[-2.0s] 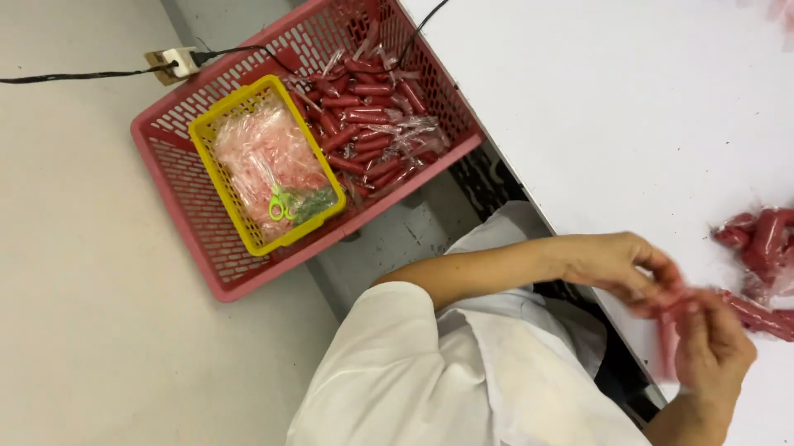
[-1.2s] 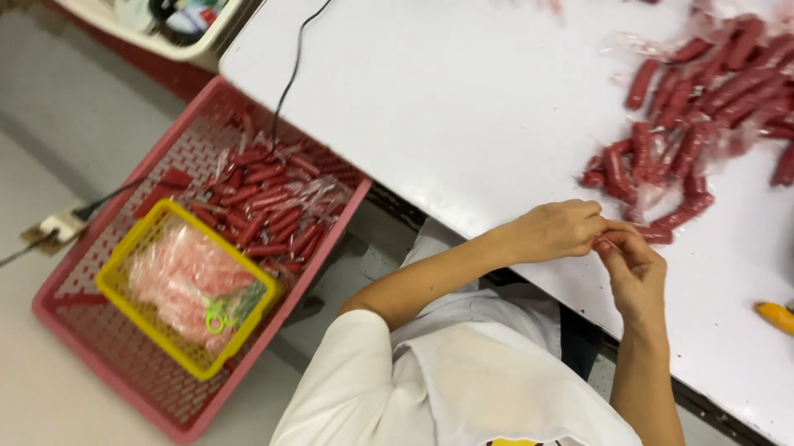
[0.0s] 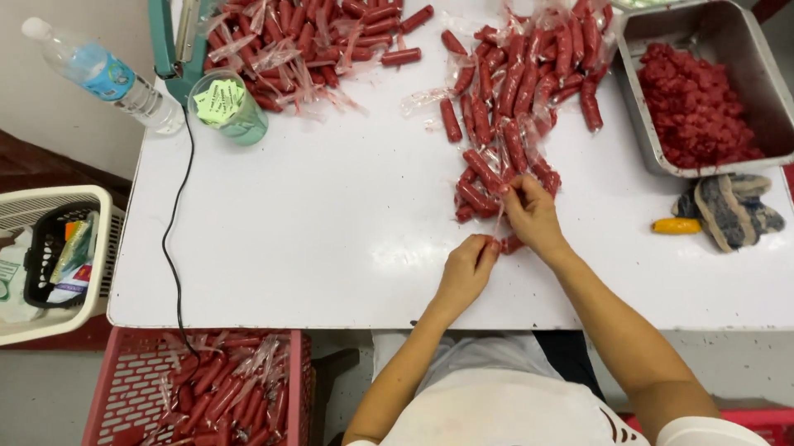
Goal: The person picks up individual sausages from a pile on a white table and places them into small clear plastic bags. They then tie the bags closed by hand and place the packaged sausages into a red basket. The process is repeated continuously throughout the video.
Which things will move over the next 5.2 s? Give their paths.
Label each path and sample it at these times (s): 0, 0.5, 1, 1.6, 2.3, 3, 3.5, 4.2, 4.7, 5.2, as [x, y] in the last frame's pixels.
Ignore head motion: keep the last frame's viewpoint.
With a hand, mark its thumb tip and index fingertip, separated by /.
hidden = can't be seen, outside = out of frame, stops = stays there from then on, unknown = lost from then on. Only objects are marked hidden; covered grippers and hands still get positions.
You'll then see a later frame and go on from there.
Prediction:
red sausage in clear wrap: hidden hidden [548, 191] [434, 275] [491, 280] [474, 272] [496, 262] [370, 298] hidden hidden
red sausage in clear wrap: hidden hidden hidden hidden [479, 198] [479, 198] [479, 198] [479, 198] [480, 190] [482, 181]
left hand: [489, 242]/[491, 244] [276, 351]/[266, 353] [549, 192]/[551, 199] [454, 290]/[457, 289] [494, 265]/[490, 259] [466, 266]/[466, 265] [494, 262]/[497, 265] [377, 302]/[377, 300] [478, 208]/[490, 188] [501, 209]/[501, 197]
right hand: [498, 189]/[497, 191] [493, 81]/[490, 79] [559, 160]/[567, 171] [466, 250]/[479, 255] [511, 263]/[501, 271] [477, 268]/[468, 259] [498, 256]/[494, 250] [507, 199]/[517, 198] [509, 206]/[523, 195] [527, 226]/[522, 198]

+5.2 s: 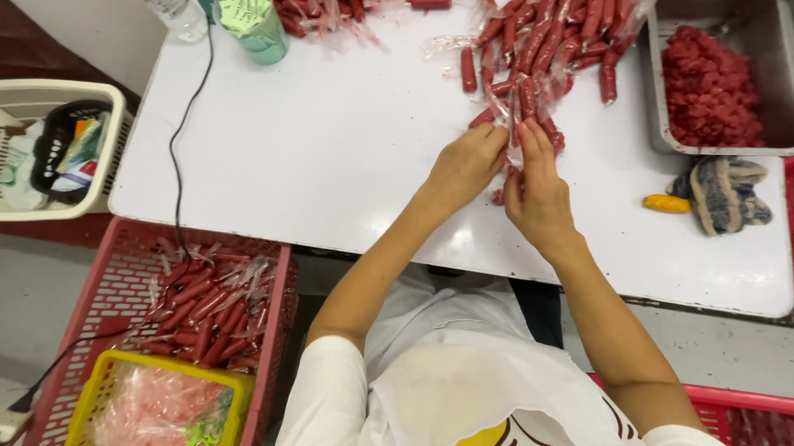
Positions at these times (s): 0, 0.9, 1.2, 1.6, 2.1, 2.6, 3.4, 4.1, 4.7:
red sausage in clear wrap: [486, 121] [514, 243] [483, 213] [477, 229] [477, 219] [473, 223] hidden hidden hidden
red sausage in clear wrap: [500, 196] [500, 196] [500, 196] [500, 196] [500, 196] [500, 196] [520, 202] [453, 238] [503, 270]
left hand: [500, 158]/[502, 145] [497, 238]/[499, 228] [484, 220]/[484, 210] [479, 218]/[478, 216] [471, 212]/[472, 215] [489, 221]/[482, 221] [458, 246]/[460, 239] [470, 238]/[474, 226] [523, 237]/[526, 258]
right hand: [521, 169]/[520, 136] [500, 225]/[501, 228] [501, 214]/[500, 223] [495, 219]/[486, 211] [484, 215]/[476, 205] [489, 206]/[487, 211] [538, 216]/[542, 208] [497, 212]/[479, 197] [522, 174]/[528, 182]

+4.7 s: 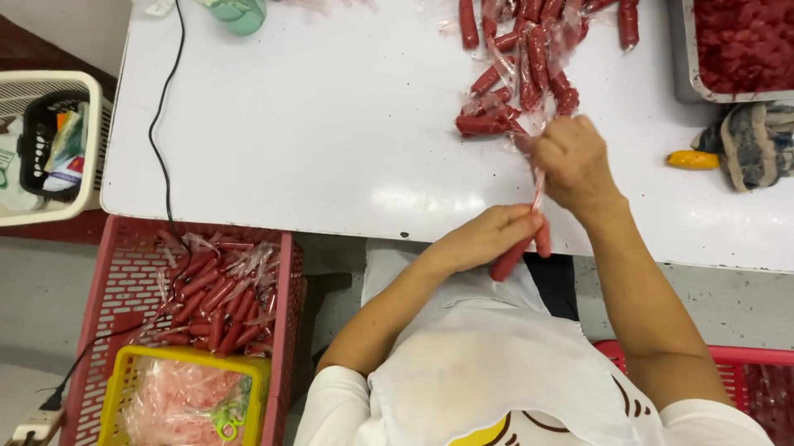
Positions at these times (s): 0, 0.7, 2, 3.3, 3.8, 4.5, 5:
red sausage in clear wrap: [512, 254] [452, 181] [470, 193] hidden hidden hidden hidden
red sausage in clear wrap: hidden hidden hidden hidden [569, 237] [487, 174] [510, 180]
left hand: [532, 215]/[536, 236] [459, 191]/[460, 180] [468, 177]/[471, 182] [472, 172]/[469, 137] [608, 191]/[591, 220] [478, 181]/[474, 171] [511, 182]/[507, 178]
right hand: [529, 142]/[536, 150] [479, 184]/[479, 194] [478, 181]/[474, 173] [532, 153]/[529, 136] [603, 151]/[605, 166] [501, 183]/[508, 192] [525, 193]/[516, 180]

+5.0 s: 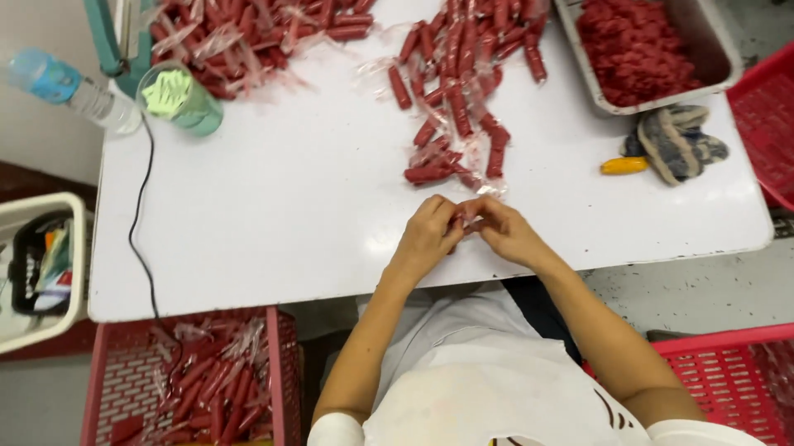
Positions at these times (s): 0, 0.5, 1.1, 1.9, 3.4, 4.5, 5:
red sausage in clear wrap: [462, 219] [451, 227] [470, 236] hidden hidden hidden hidden
left hand: [462, 222]/[458, 219] [440, 222]/[440, 225] [480, 237]/[475, 233] [347, 248]/[339, 229] [445, 234]/[443, 225] [448, 232]/[448, 241] [452, 235]/[454, 237]
right hand: [480, 228]/[467, 218] [454, 223]/[447, 215] [480, 213]/[479, 220] [427, 182]/[415, 180] [459, 225]/[453, 230] [466, 233]/[449, 223] [462, 232]/[454, 223]

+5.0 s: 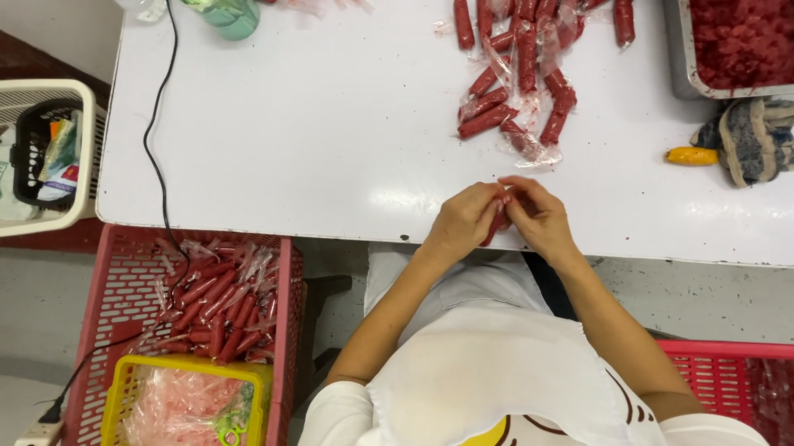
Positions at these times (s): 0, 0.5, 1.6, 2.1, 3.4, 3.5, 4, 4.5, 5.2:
red sausage in clear wrap: [496, 219] [521, 212] hidden hidden hidden hidden hidden hidden hidden
red sausage in clear wrap: [557, 118] [557, 118] [552, 220] [523, 241] [492, 195] [490, 194] [494, 202] [490, 221] [294, 227]
left hand: [502, 198]/[503, 201] [522, 210]/[520, 205] [569, 181]/[561, 193] [548, 203]/[547, 231] [490, 195]/[486, 191] [483, 194]/[479, 193] [487, 196]/[486, 197] [504, 207]/[501, 209] [338, 216]/[335, 209]
right hand: [506, 198]/[499, 187] [543, 178]/[543, 180] [585, 155]/[574, 146] [563, 134]/[552, 134] [498, 191]/[494, 195] [492, 194]/[488, 187] [501, 194]/[492, 186] [500, 189]/[496, 191] [520, 156]/[531, 146]

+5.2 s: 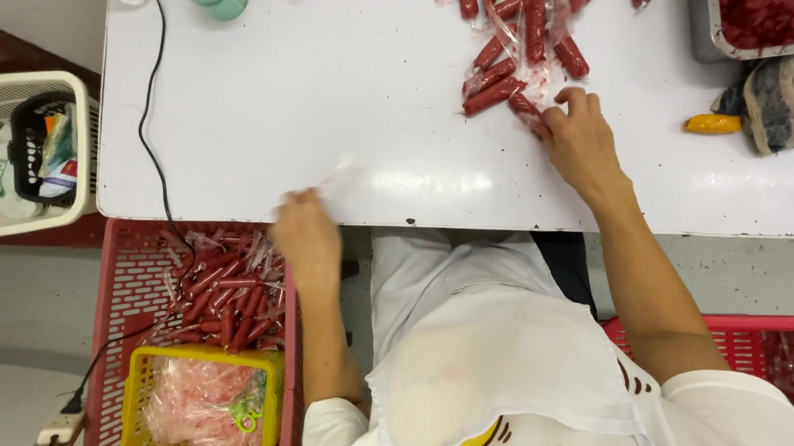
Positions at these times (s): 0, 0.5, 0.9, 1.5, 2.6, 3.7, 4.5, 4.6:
red sausage in clear wrap: [528, 114] [559, 177] [508, 195] [535, 192] [514, 173] [488, 179] hidden hidden
red sausage in clear wrap: [491, 97] [491, 97] [491, 97] [491, 97] [491, 97] [491, 97] [506, 166] [534, 186]
left hand: [342, 200]/[339, 193] [565, 165]/[567, 173] [515, 162]/[530, 176] [517, 200]/[516, 192] [509, 167]/[507, 169] [493, 172]/[495, 170] [529, 138]/[531, 152] [556, 141]/[561, 161]
right hand: [531, 130]/[543, 118] [599, 114]/[588, 111] [586, 85]/[596, 62] [531, 193]/[513, 192] [521, 171]/[515, 163] [534, 101]/[531, 110] [544, 128]/[535, 129] [565, 119]/[550, 125]

